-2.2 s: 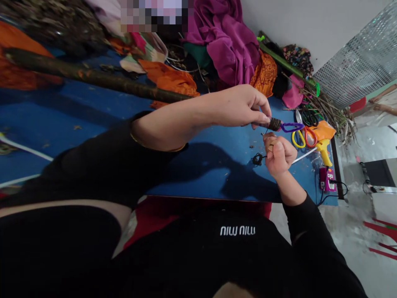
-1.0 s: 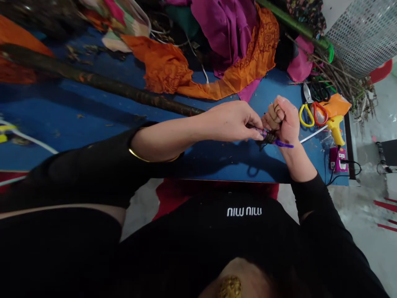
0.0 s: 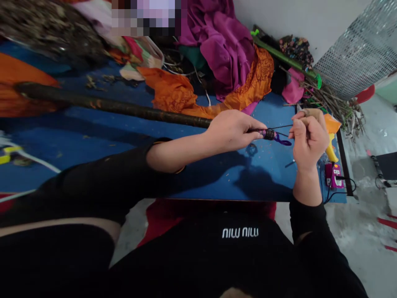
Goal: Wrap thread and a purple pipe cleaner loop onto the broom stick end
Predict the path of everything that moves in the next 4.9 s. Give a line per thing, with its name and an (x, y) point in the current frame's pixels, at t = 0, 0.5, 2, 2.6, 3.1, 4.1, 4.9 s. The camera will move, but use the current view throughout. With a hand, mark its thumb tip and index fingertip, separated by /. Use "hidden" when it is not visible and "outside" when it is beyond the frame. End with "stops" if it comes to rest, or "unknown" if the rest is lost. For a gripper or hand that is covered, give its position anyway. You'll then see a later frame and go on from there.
wooden broom stick with orange head and purple loop: (140, 112) (136, 100) (133, 106) (136, 104) (113, 90) (144, 112) (143, 116)
black thread: (282, 130) (280, 132) (257, 156) (264, 137) (247, 146) (249, 153) (264, 144)
left hand: (259, 134)/(265, 133) (264, 111)/(273, 106) (263, 122)/(267, 117) (263, 124)/(263, 121) (261, 106)/(257, 103) (254, 139)/(260, 135) (258, 143)/(259, 139)
right hand: (296, 119)/(289, 134) (281, 143)/(278, 146) (257, 155)/(260, 163) (235, 157)/(241, 159) (276, 116)/(268, 122) (255, 126)/(259, 134) (258, 121)/(266, 134)

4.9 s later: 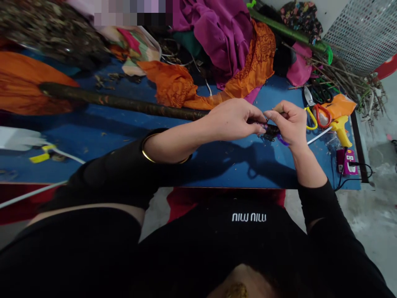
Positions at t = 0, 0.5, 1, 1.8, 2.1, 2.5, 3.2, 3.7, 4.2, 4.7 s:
wooden broom stick with orange head and purple loop: (146, 108) (143, 105) (139, 103) (139, 106) (143, 106) (136, 98) (140, 100) (136, 99) (137, 100) (123, 91)
black thread: (269, 131) (278, 119) (255, 148) (265, 152) (262, 151) (268, 154) (277, 153) (259, 147) (259, 146) (257, 144)
left hand: (262, 130)/(264, 127) (264, 112)/(269, 110) (265, 112)/(266, 110) (262, 117)/(258, 115) (261, 114)/(257, 113) (262, 105)/(263, 100) (262, 108)/(266, 103) (263, 108)/(265, 104) (270, 109)/(262, 110) (266, 97)/(257, 96)
right hand: (261, 106)/(270, 121) (274, 114)/(277, 120) (279, 131)/(272, 145) (275, 135)/(273, 153) (268, 137)/(269, 154) (296, 124)/(291, 148) (308, 127)/(302, 150) (262, 149)/(265, 159) (256, 142)/(262, 152) (267, 122)/(261, 131)

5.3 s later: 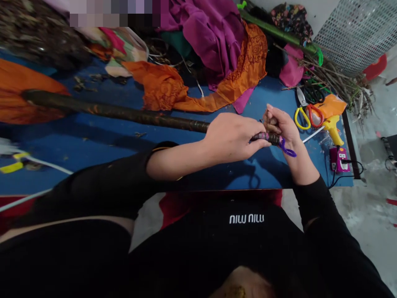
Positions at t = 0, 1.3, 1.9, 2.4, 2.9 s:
wooden broom stick with orange head and purple loop: (143, 118) (131, 113) (134, 118) (138, 107) (141, 107)
black thread: (267, 126) (273, 141) (272, 134) (269, 130) (268, 131)
left hand: (267, 143)/(256, 141) (265, 122)/(266, 114) (268, 127)/(264, 122) (259, 119)/(263, 110) (265, 122)/(261, 120)
right hand: (263, 98)/(269, 117) (281, 135)/(277, 142) (253, 158)/(253, 164) (249, 149)/(247, 152) (240, 142)/(241, 145)

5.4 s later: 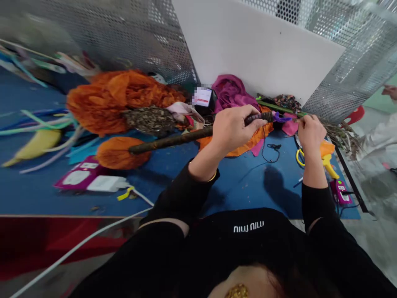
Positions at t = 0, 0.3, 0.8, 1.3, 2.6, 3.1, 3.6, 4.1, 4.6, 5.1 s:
wooden broom stick with orange head and purple loop: (186, 137) (190, 137) (192, 136) (191, 137) (192, 156) (189, 157) (187, 156) (188, 157) (190, 146) (187, 143)
black thread: (272, 149) (259, 148) (264, 143) (265, 147) (263, 144) (262, 145) (260, 148) (259, 150) (268, 142) (267, 144)
left hand: (260, 120)/(257, 120) (262, 122)/(258, 121) (261, 127)/(258, 124) (254, 132)/(255, 128) (262, 161)/(258, 157) (261, 162)/(258, 160) (259, 161)/(260, 157) (261, 160)/(258, 160) (263, 138)/(265, 134) (263, 136)/(264, 129)
right hand: (293, 123)/(293, 125) (257, 136)/(259, 140) (284, 139)/(278, 156) (280, 127)/(278, 145) (260, 120)/(267, 138) (259, 127)/(267, 143) (256, 132)/(262, 151) (259, 143)/(263, 156) (272, 144)/(269, 146) (263, 155)/(273, 166)

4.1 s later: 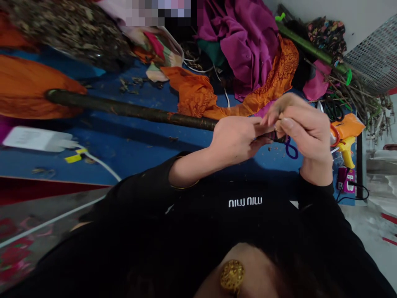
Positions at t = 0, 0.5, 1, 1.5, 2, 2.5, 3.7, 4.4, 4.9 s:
wooden broom stick with orange head and purple loop: (158, 115) (155, 99) (146, 93) (146, 89) (149, 90) (166, 105) (175, 114) (176, 110) (171, 107)
black thread: (275, 132) (293, 123) (287, 120) (285, 119) (281, 129) (283, 111) (284, 123) (284, 116) (285, 119)
left hand: (269, 136)/(264, 134) (281, 107)/(283, 98) (282, 103)/(284, 91) (280, 99)/(277, 95) (280, 105)/(272, 102) (282, 124)/(275, 117) (278, 139)/(270, 134) (271, 135)/(271, 131) (273, 126)/(279, 121)
right hand: (279, 121)/(277, 141) (301, 129)/(291, 128) (278, 139)/(287, 155) (279, 134)/(283, 147) (284, 111)/(285, 121) (281, 92)/(290, 100) (289, 74)/(288, 102) (286, 95)/(279, 113) unknown

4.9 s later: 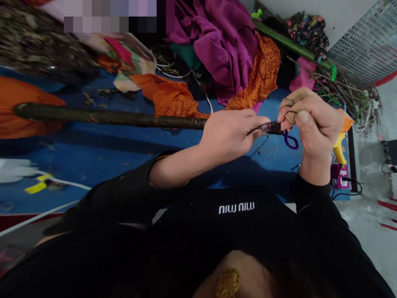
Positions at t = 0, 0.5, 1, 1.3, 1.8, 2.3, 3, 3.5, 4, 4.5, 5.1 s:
wooden broom stick with orange head and purple loop: (140, 120) (116, 113) (116, 114) (113, 113) (110, 112) (103, 108) (102, 102) (100, 101) (114, 106) (97, 101) (97, 98)
black thread: (268, 123) (268, 129) (271, 131) (266, 131) (261, 128) (260, 126) (268, 123) (265, 123) (271, 132) (276, 138) (271, 148)
left hand: (260, 129)/(266, 123) (261, 116)/(266, 107) (260, 116)/(266, 107) (258, 114)/(265, 104) (259, 114)/(259, 105) (255, 113)/(254, 106) (258, 105)/(252, 100) (257, 102)/(250, 99) (257, 109)/(253, 106) (259, 103)/(253, 97) (261, 99)/(252, 91)

